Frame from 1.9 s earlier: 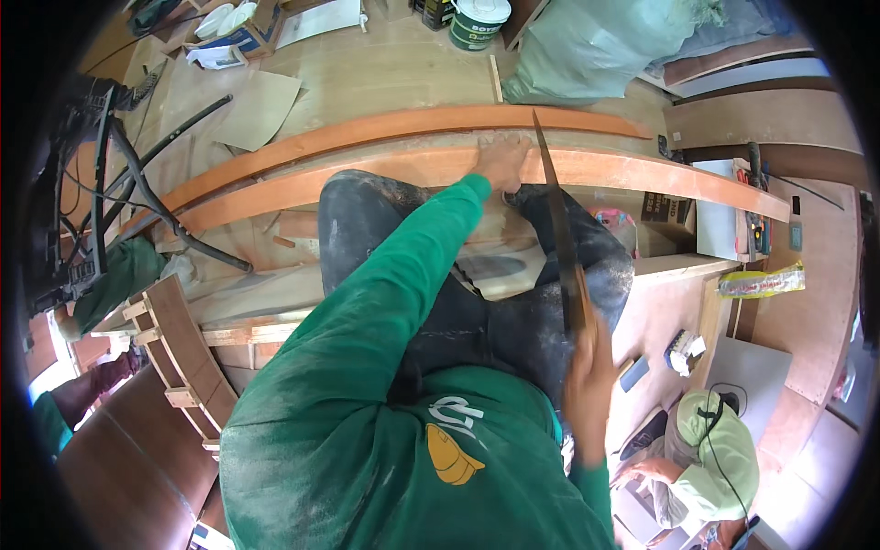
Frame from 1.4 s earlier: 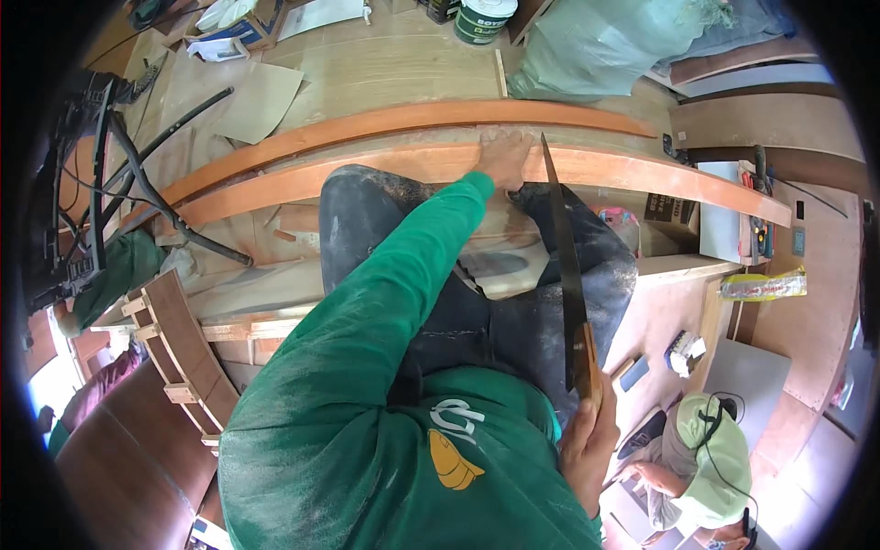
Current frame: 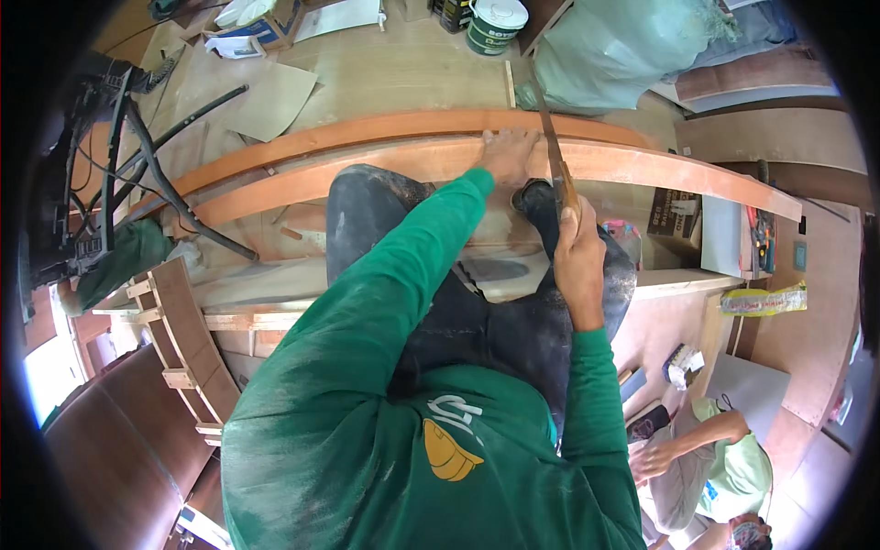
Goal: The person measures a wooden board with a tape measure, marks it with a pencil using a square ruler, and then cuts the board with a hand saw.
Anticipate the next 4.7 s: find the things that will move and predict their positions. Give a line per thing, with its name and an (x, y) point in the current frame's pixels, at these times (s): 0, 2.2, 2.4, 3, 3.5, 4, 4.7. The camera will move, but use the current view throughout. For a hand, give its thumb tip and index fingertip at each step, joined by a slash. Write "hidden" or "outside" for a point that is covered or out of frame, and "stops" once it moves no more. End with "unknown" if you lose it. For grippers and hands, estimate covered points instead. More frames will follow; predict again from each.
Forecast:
hand saw with wooden handle: (554, 154) (556, 186) (547, 165) (566, 219) stops
long orange wooden board: (440, 157) (423, 169) (409, 172) (367, 187) (357, 201) (350, 196) (301, 155)
shiny rectangular metal can: hidden outside outside outside outside outside (460, 19)
left hand: (520, 179)/(530, 136) (514, 191)/(528, 155) (520, 195)/(532, 159) (491, 202)/(496, 155) (466, 180)/(470, 151) (450, 173)/(448, 142) (455, 120)/(429, 85)
right hand: (574, 222)/(577, 205) (547, 244)/(566, 229) (564, 217)/(595, 209) outside outside outside outside

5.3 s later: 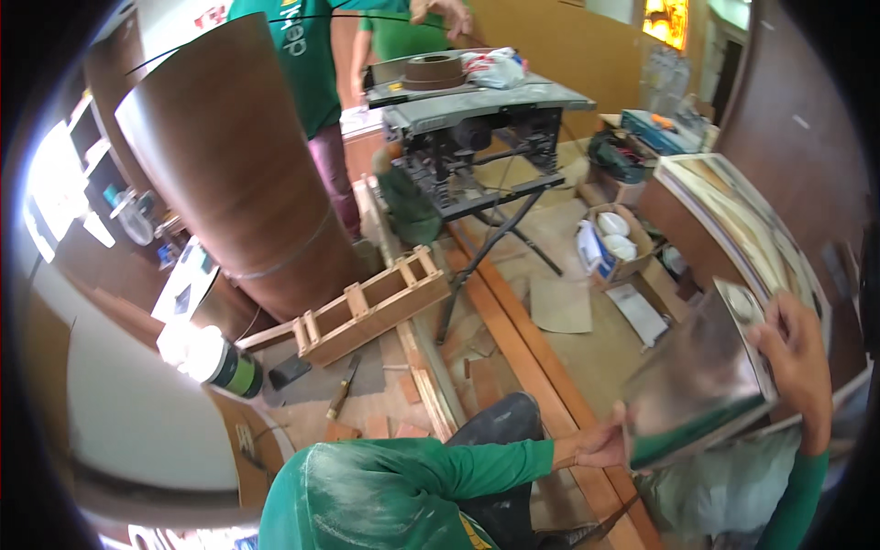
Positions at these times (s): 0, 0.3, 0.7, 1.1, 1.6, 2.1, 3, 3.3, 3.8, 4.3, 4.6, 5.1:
hand saw with wooden handle: (602, 527) (602, 527) (602, 527) (602, 527) (602, 527) (610, 536) (628, 532) (613, 536) (602, 535) (592, 524) (604, 525) (592, 540)
long orange wooden board: (539, 385) (539, 385) (539, 385) (539, 385) (539, 385) (557, 428) (590, 468) (588, 478) (567, 446) (549, 435) (546, 432) (535, 419)
shiny rectangular metal can: (698, 378) (599, 273) (366, 78) (378, 49) outside hidden hidden hidden hidden (292, 22) stops
left hand: (615, 400)/(652, 403) (503, 292)/(560, 275) (343, 139)/(396, 108) (323, 100)/(370, 65) (336, 38)/(401, 20) (575, 496)/(619, 465) (567, 485)/(602, 471) (561, 490)/(599, 476) (564, 505)/(600, 493) (554, 501)/(596, 486) stops
right hand: (756, 336)/(775, 340) (677, 166)/(709, 178) outside unknown

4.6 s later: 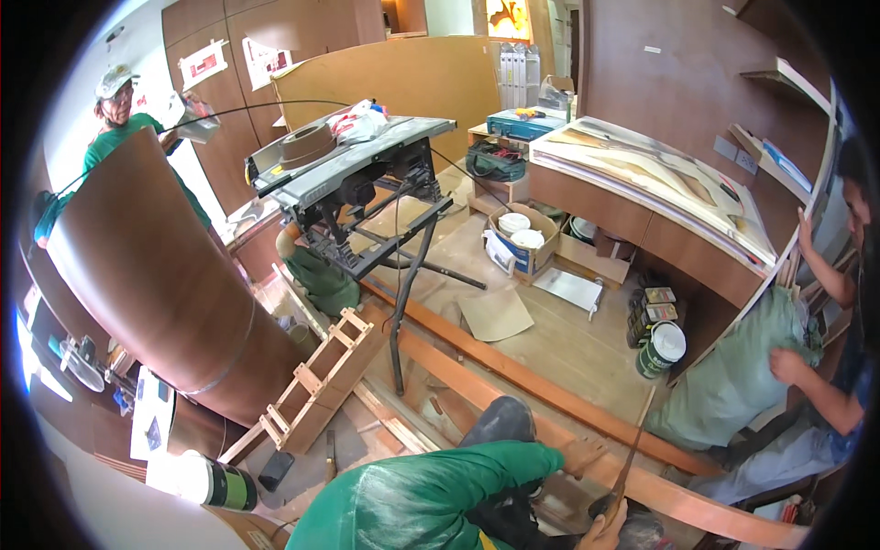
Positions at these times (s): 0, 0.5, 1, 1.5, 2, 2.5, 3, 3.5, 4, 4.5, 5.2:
hand saw with wooden handle: (627, 467) (626, 485) (638, 474) (600, 506) (607, 479) (602, 481) (605, 458) (612, 456) (618, 454) (612, 491) (612, 465)
long orange wooden board: (539, 426) (525, 421) (553, 436) (546, 434) (551, 425) (557, 429) (553, 431) (557, 428) (532, 420) (547, 432) (556, 435)
right hand: (602, 516)/(624, 499) (594, 523)/(617, 502) (595, 520)/(620, 501) outside outside/(610, 535) outside/(604, 544) (594, 528)/(618, 508) (598, 525)/(623, 505) (614, 509)/(634, 492) outside (596, 540)/(621, 520)

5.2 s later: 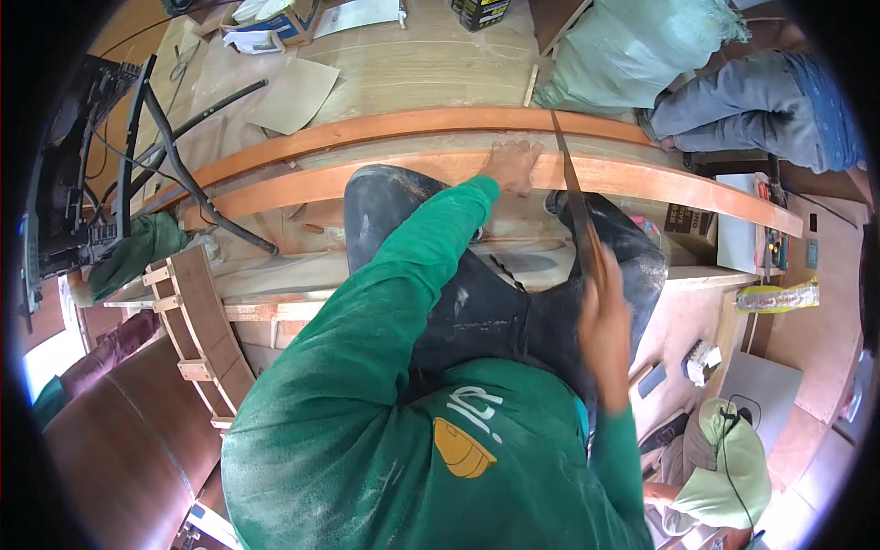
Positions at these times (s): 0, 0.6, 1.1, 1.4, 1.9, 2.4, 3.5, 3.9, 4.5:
hand saw with wooden handle: (577, 209) (570, 187) (584, 215) (578, 217) (573, 189) (576, 174) (579, 181) (596, 252) (608, 295)
right hand: (593, 284)/(606, 246) (591, 264)/(604, 226) (600, 291)/(613, 253) (599, 301)/(614, 260) (592, 261)/(605, 225) (588, 239)/(600, 206) (589, 248)/(604, 213) (592, 341)/(614, 305) (598, 377)/(626, 335)

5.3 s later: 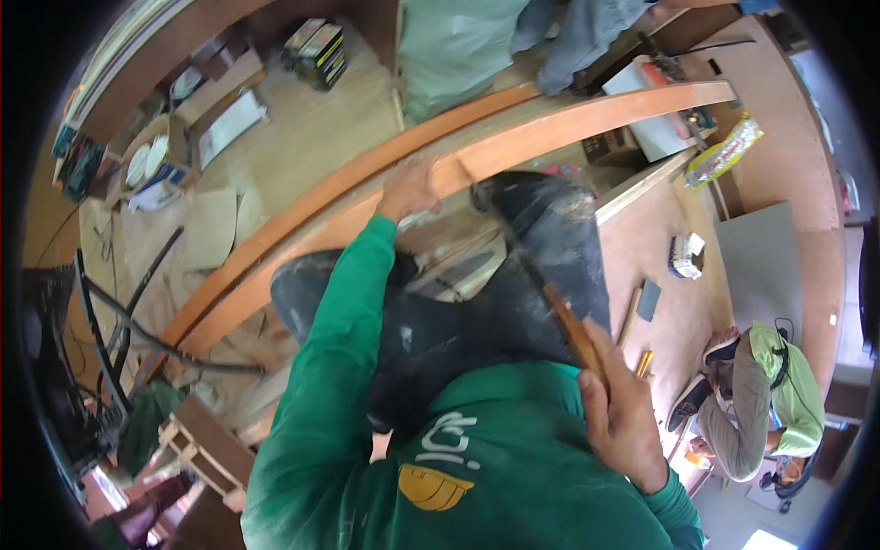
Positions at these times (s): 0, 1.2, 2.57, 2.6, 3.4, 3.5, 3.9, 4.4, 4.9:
hand saw with wooden handle: (536, 278) (477, 209) (515, 261) (508, 251) (490, 235) (494, 238) (547, 227) (674, 275) (675, 305)
long orange wooden board: (351, 223) (344, 231) (344, 227) (345, 227) (289, 247) (276, 256) (303, 245) (312, 231) (312, 231)
short orange wooden board piece: hidden hidden hidden hidden (539, 100) (539, 100) (539, 100) (644, 63) (636, 74)
left hand: (437, 209)/(437, 153) (436, 208)/(436, 156) (432, 209)/(427, 156) (432, 209)/(428, 155) (415, 188)/(407, 140) (411, 194)/(404, 154) (399, 184)/(381, 170) (548, 128)/(533, 60) (541, 109)/(519, 107)
right hand: (581, 371)/(589, 317) (531, 267)/(529, 230) (566, 322)/(566, 277) (560, 312)/(561, 269) (560, 278)/(557, 248) (589, 286)/(583, 260) (667, 278)/(657, 263) (780, 384)/(764, 365) (668, 369)/(675, 357)

